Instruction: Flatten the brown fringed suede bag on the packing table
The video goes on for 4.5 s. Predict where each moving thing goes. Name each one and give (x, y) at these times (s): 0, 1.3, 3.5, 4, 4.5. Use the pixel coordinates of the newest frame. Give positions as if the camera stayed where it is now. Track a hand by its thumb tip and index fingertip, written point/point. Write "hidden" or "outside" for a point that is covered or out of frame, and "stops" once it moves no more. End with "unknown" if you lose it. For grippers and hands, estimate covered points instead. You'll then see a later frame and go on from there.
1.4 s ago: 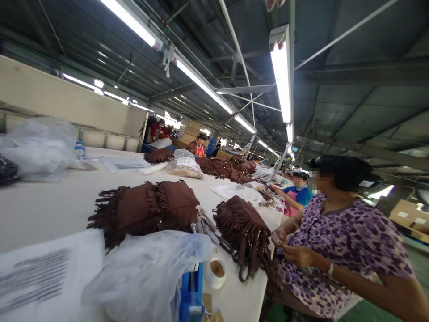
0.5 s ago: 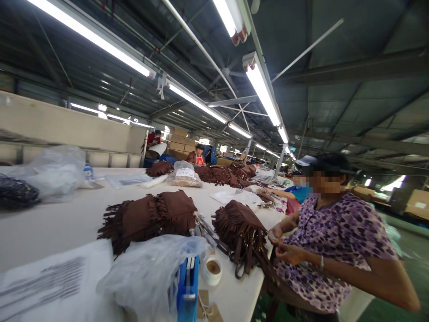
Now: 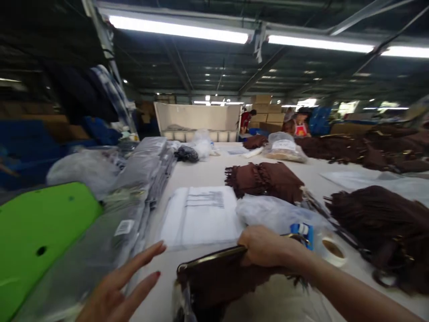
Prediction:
brown fringed suede bag: (225, 279) (226, 253) (215, 292) (203, 295) (202, 297)
right hand: (243, 266)/(243, 256) (255, 231)/(260, 236) (254, 278)/(250, 259) (226, 291)/(231, 263) (229, 296)/(222, 288)

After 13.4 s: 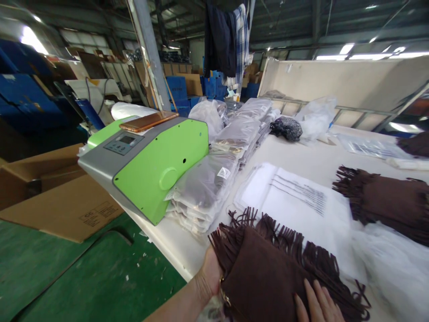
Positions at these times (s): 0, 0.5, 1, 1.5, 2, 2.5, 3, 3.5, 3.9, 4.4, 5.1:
brown fringed suede bag: (271, 282) (284, 283) (278, 285) (278, 285) (279, 285) (280, 281) (278, 285) (288, 296) (284, 297) (292, 285) (299, 271)
left hand: (226, 230)/(248, 237) (272, 275)/(258, 237) (252, 249)/(245, 223) (256, 246)/(249, 227) (264, 257)/(269, 241) (311, 316)/(318, 303) (255, 252)/(248, 226) (297, 314)/(294, 274) (235, 226)/(235, 232) (263, 220)/(266, 233) (285, 228)/(287, 244)

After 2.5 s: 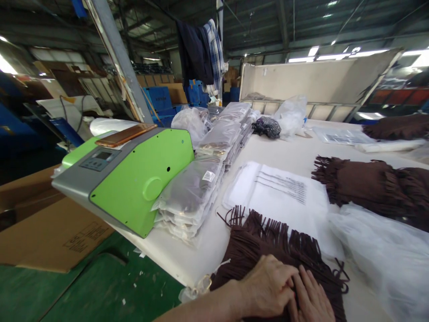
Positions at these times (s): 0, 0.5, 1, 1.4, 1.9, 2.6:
brown fringed suede bag: (271, 275) (269, 278) (278, 288) (275, 289) (281, 276) (286, 261)
left hand: (298, 302)/(304, 287) (244, 250)/(236, 226) (284, 302)/(280, 264) (223, 228)/(223, 234) (249, 218)/(254, 229) (268, 221)/(274, 237)
right hand: (291, 299)/(291, 272) (291, 301)/(287, 283) (286, 289)/(286, 269) (384, 321)/(372, 308) (339, 272)/(329, 274) (319, 245)/(301, 242)

